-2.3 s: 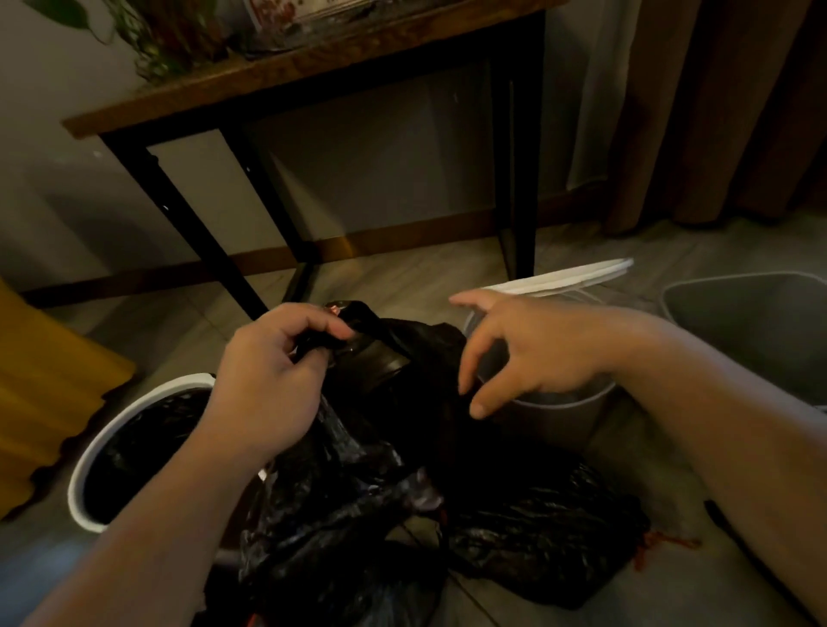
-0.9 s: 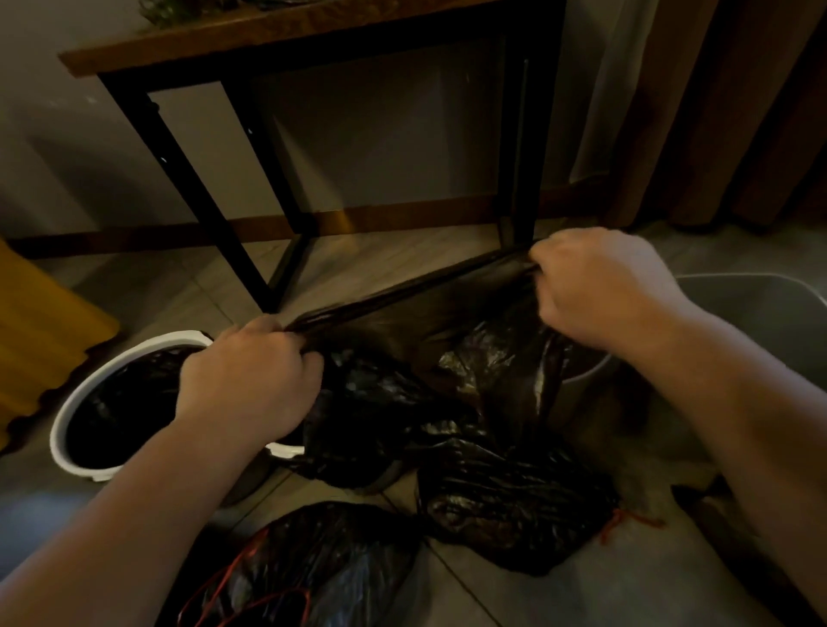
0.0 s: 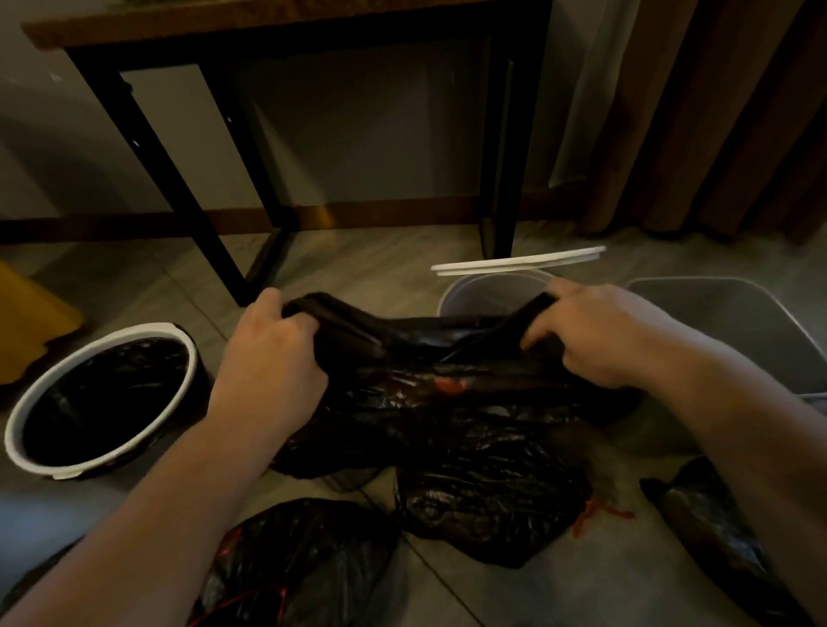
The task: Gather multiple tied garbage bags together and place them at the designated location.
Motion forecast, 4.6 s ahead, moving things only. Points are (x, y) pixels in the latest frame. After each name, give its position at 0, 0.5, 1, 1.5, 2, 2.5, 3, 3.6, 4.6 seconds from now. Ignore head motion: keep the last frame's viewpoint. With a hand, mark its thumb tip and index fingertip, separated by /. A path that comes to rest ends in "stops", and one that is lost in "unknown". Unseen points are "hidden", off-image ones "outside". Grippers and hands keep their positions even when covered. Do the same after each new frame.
black bin liner: (426, 381) (424, 364) (447, 353) (469, 353) (474, 358) (495, 362) (512, 376) (526, 338) (510, 366)
left hand: (309, 358)/(312, 340) (313, 358)/(319, 319) (346, 339)/(357, 330) (365, 381)/(365, 341) (410, 341)/(410, 340) (409, 410)/(407, 373) (399, 403)/(448, 394) (455, 374)/(448, 349) (485, 346)/(479, 345)
right hand: (557, 350)/(524, 353) (556, 337)/(541, 328) (562, 314)/(545, 305) (592, 328)/(588, 328) (599, 364)/(571, 376) (578, 359)/(575, 329) (605, 353)/(610, 367) (599, 337)/(603, 320) (513, 327)/(510, 326)

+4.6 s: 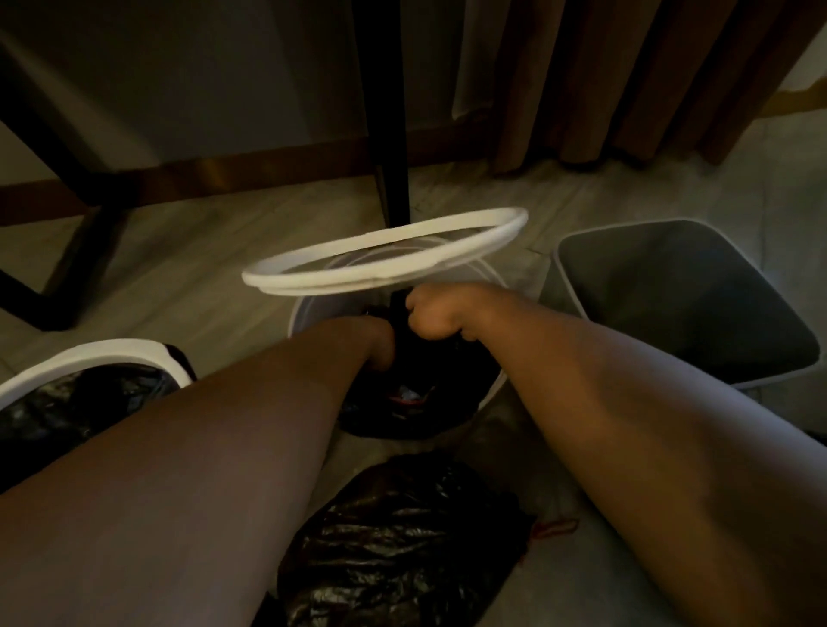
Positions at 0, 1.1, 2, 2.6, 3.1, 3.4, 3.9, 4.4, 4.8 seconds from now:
black bin liner: (420, 375) (411, 379) (402, 335) (398, 344) (399, 353) (401, 356) (410, 347) (416, 357) (430, 357)
left hand: (382, 354)/(377, 351) (371, 393)/(378, 338) (348, 370)/(309, 297) (328, 423)/(275, 336) (316, 438)/(284, 358) (288, 390)/(289, 374) (325, 306)/(321, 278) (347, 300)/(343, 263) (379, 277)/(365, 257)
right hand: (416, 324)/(413, 318) (447, 347)/(420, 297) (474, 315)/(474, 248) (520, 338)/(519, 328) (517, 362)/(519, 328) (519, 355)/(514, 318) (471, 263)/(468, 257) (464, 256)/(474, 273) (453, 248)/(454, 252)

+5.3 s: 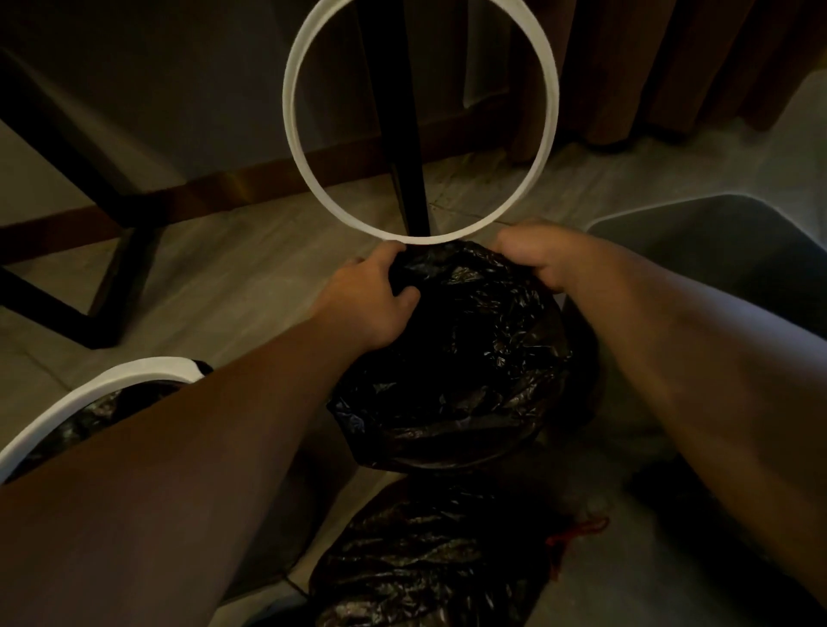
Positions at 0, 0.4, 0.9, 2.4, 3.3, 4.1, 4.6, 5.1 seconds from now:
black bin liner: (459, 356) (460, 359) (445, 364) (446, 376) (438, 372) (412, 383) (414, 373) (417, 365)
white bin rim ring: (421, 106) (421, 106) (421, 106) (415, 114) (433, 391) (401, 414) (300, 434) (277, 449)
left hand: (416, 288)/(400, 240) (415, 284)/(397, 268) (378, 418)/(336, 382) (418, 450)/(351, 408) (358, 418)/(333, 399) (357, 444)/(335, 443) (374, 463)/(348, 467) (373, 430)/(332, 449)
right hand: (491, 262)/(484, 263) (479, 255)/(470, 269) (521, 301)/(524, 289) (491, 5)/outside (516, 466)/(497, 446) (415, 439)/(406, 420) unknown

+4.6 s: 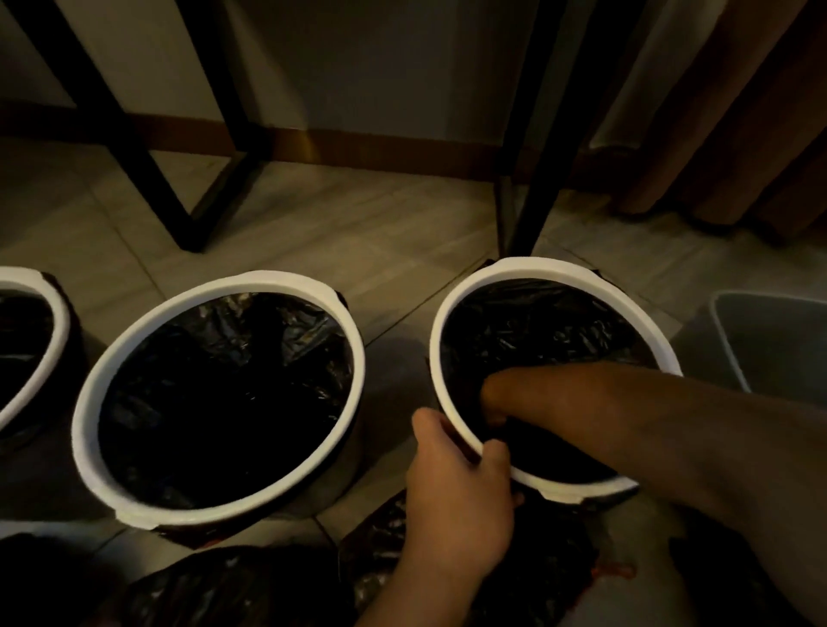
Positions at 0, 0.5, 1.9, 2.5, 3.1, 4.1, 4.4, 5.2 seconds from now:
white bin rim ring: (556, 379) (604, 379) hidden hidden hidden hidden hidden hidden
black bin liner: hidden hidden outside outside outside (427, 422) hidden outside
left hand: (489, 437)/(468, 431) (497, 407)/(457, 410) unknown

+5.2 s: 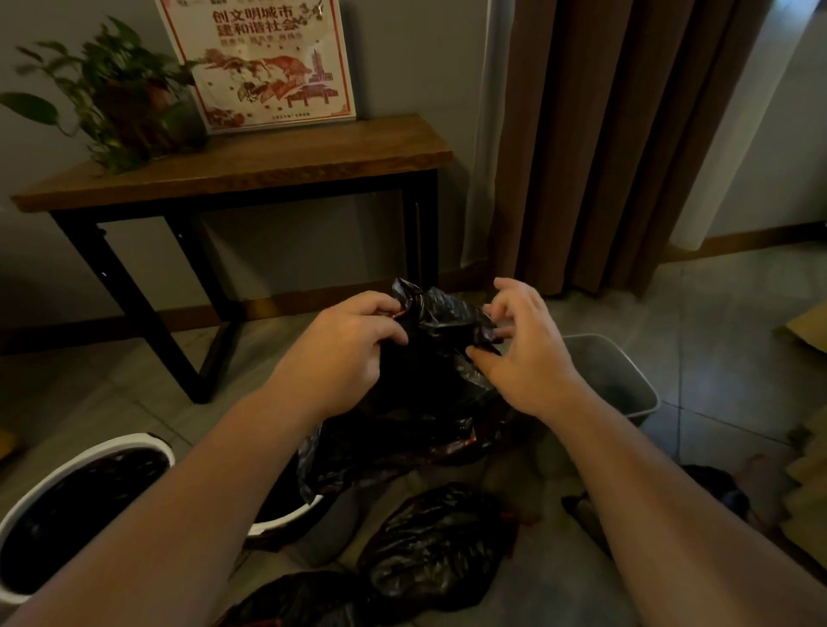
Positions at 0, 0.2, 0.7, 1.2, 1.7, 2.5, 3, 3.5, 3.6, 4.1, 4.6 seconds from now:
black bin liner: (413, 388) (405, 389) (403, 403) (409, 401) (414, 396) (422, 387) (401, 405) (392, 402) (389, 410) (385, 404) (381, 420)
left hand: (374, 339)/(401, 335) (351, 330)/(378, 341) (298, 383)/(320, 362) (274, 380)/(293, 377) (296, 364)/(299, 374) (317, 393)/(320, 396) (306, 410)/(300, 392) (283, 415)/(282, 404) (287, 421)/(282, 407) (272, 419)/(273, 413) (291, 425)/(293, 431)
right hand: (471, 354)/(480, 316) (456, 339)/(442, 328) (473, 350)/(458, 335) (506, 339)/(498, 339) (507, 367)/(494, 335) (502, 349)/(502, 345) (480, 362)/(475, 355) (472, 360)/(463, 362) (470, 365)/(465, 370) (466, 368)/(458, 355) (455, 371)/(463, 381)

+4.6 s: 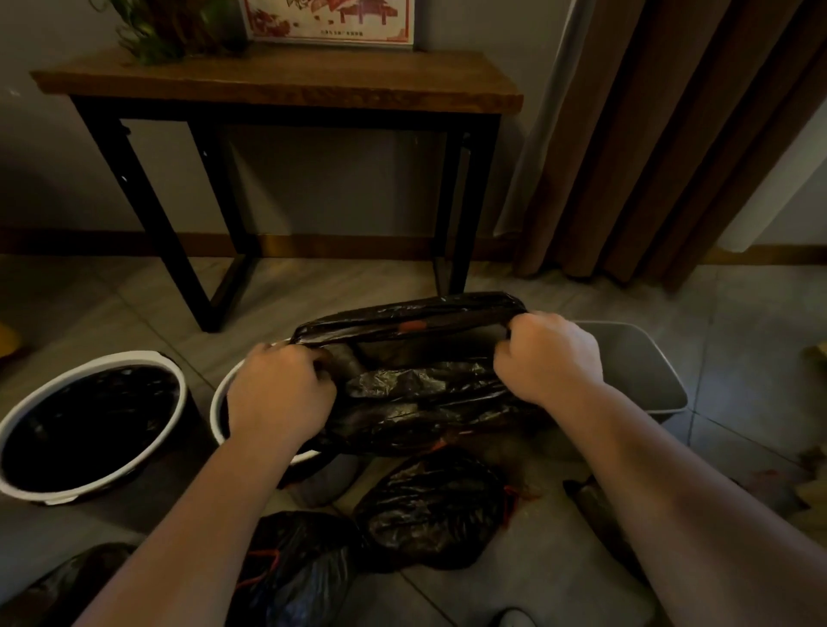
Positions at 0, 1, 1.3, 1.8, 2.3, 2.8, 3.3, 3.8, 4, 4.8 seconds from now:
black bin liner: (413, 375) (522, 350) (629, 342) (633, 365) (601, 395) (616, 394) (629, 382) (628, 383) (615, 399) (619, 373)
left hand: (320, 364)/(321, 371) (459, 365)/(434, 357) (539, 351)/(536, 337) (606, 355)/(616, 323) (580, 381)/(579, 380) (590, 380)/(589, 379) (591, 374)/(593, 360) (597, 374)/(599, 355) (591, 390)/(588, 385) (573, 355)/(559, 336)
right hand: (503, 336)/(511, 347) (612, 336)/(622, 314) (703, 343)/(717, 327) (661, 380)/(650, 360) (610, 392)/(609, 394) (641, 372)/(636, 369) (653, 357)/(646, 341) (647, 364)/(632, 357) (620, 388)/(617, 389) (672, 361)/(672, 345)

